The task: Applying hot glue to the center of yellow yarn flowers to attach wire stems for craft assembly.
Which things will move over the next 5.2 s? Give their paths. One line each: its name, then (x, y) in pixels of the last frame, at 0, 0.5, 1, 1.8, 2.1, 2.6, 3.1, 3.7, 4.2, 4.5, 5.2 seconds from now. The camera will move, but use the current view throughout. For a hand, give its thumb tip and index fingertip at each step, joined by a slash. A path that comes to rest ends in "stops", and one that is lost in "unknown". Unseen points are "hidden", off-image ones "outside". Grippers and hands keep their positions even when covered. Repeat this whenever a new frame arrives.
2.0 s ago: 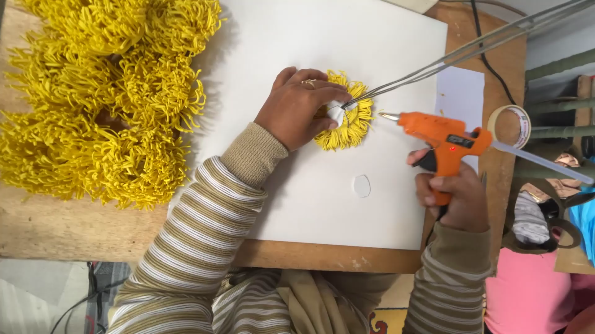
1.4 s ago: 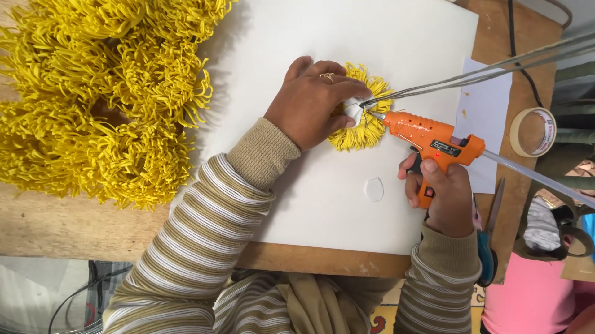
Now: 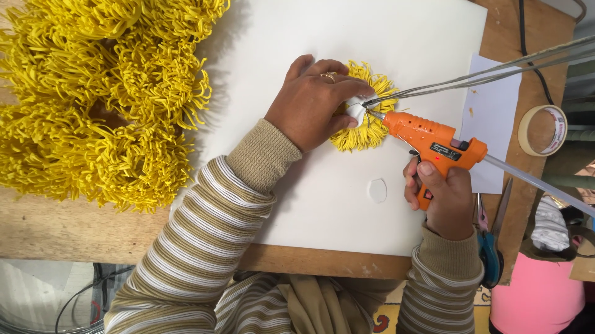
orange hot glue gun: (437, 145) (434, 150) (437, 148) (441, 147) (433, 154) (417, 161) (419, 164) (422, 162) (438, 151) stops
right hand: (422, 162)/(411, 174) (422, 167)/(419, 143) (425, 166)/(416, 162) (428, 165)/(418, 174) (422, 171)/(413, 163) (403, 178)/(404, 192) (405, 183)/(404, 194) (409, 181)/(408, 188) (426, 169)/(414, 166) (427, 165)/(416, 168) (424, 166)/(418, 170)

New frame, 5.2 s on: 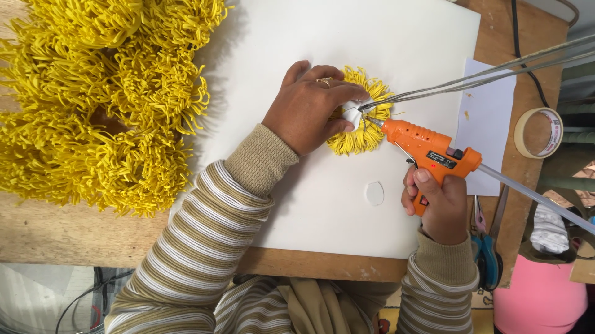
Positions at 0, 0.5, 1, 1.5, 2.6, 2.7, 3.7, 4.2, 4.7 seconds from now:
orange hot glue gun: (432, 151) (436, 150) (433, 153) (435, 153) (431, 156) (428, 156) (426, 161) (428, 160) (429, 157)
right hand: (420, 169)/(414, 173) (423, 169)/(411, 175) (420, 170)/(416, 153) (424, 172)/(409, 167) (418, 172)/(414, 160) (417, 174)/(412, 165) (413, 178)/(408, 189) (417, 176)/(408, 180) (417, 175)/(409, 169)

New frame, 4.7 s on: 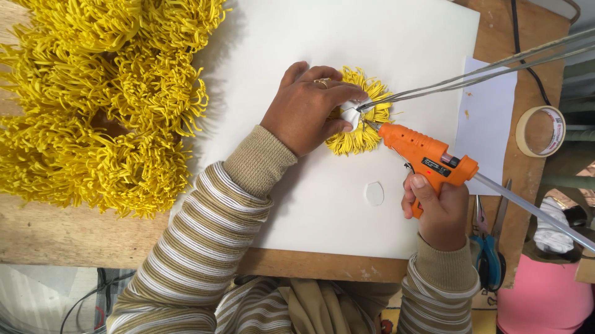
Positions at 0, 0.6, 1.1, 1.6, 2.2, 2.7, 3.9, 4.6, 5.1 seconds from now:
right hand: (417, 175)/(409, 170) (419, 175)/(410, 177) (418, 172)/(410, 183) (418, 176)/(410, 179) (421, 178)/(417, 170) (413, 180)/(410, 168) (411, 172)/(407, 184) stops

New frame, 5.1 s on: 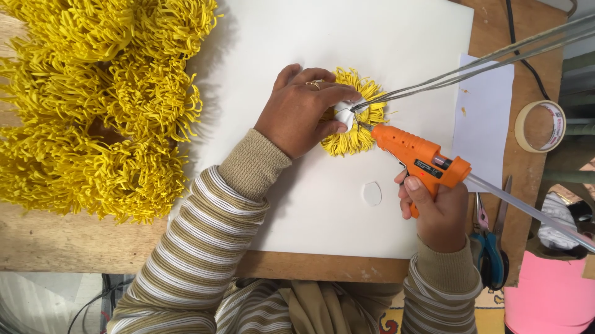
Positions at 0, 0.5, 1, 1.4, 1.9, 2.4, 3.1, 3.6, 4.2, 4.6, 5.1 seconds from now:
orange hot glue gun: (420, 160) (415, 162) (457, 146) (533, 120) (499, 121) stops
small white oval petal: (371, 193) (371, 193) (371, 193) (371, 193) (371, 193) (369, 196) (361, 123) (359, 123) (354, 120) (352, 119) hidden
left hand: (340, 129)/(356, 98) (342, 129)/(356, 98) (342, 132)/(356, 99) (341, 132)/(356, 97) (341, 130)/(356, 86) (336, 127)/(355, 87) (338, 126)/(354, 89) (341, 126)/(353, 95) (341, 124)/(357, 98) (348, 116)/(357, 103) (347, 115)/(356, 101)
right hand: (411, 178)/(404, 182) (407, 180)/(398, 186) (452, 172)/(434, 158) (540, 129)/(515, 140) (494, 125)/(507, 169) (368, 201)/(375, 192) (370, 119)/(386, 113) (368, 123)/(364, 115) (354, 119)/(361, 115) stops

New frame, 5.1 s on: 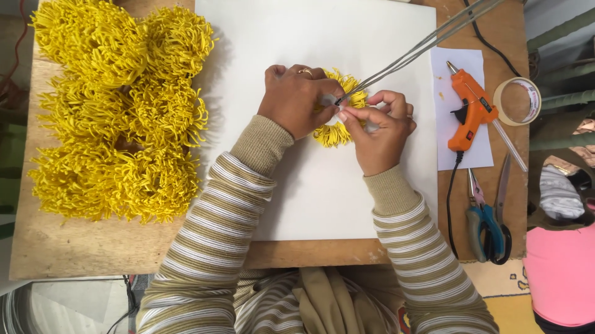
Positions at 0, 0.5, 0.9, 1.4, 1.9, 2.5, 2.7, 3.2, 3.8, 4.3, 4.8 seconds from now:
right hand: (340, 112)/(346, 110) (339, 113)/(344, 113) (339, 115)/(345, 111) (338, 119)/(345, 109) (345, 120)/(350, 122) (336, 140)/(339, 114) (336, 143)/(339, 116) (339, 133)/(338, 124) (343, 129)/(340, 125) (346, 123)/(341, 119) (348, 125)/(339, 120)

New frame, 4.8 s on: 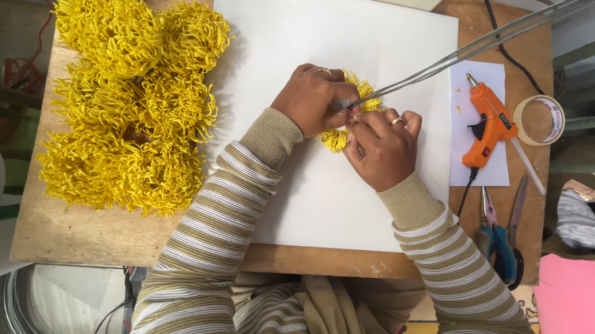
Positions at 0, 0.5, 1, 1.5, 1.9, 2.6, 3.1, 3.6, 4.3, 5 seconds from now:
left hand: (349, 115)/(352, 108) (349, 114)/(353, 108) (348, 113)/(354, 108) (344, 113)/(357, 93) (341, 72)/(335, 73) (303, 54)/(308, 61) (334, 115)/(337, 97) (340, 115)/(338, 92) (344, 114)/(337, 88) (345, 114)/(332, 87)
right hand: (361, 131)/(352, 125) (361, 131)/(352, 126) (361, 131)/(355, 132) (354, 133)/(352, 128) (360, 131)/(349, 125) (360, 132)/(349, 126) (352, 131)/(350, 125) (355, 137)/(349, 128) (373, 122)/(355, 113) (352, 115)/(358, 122)

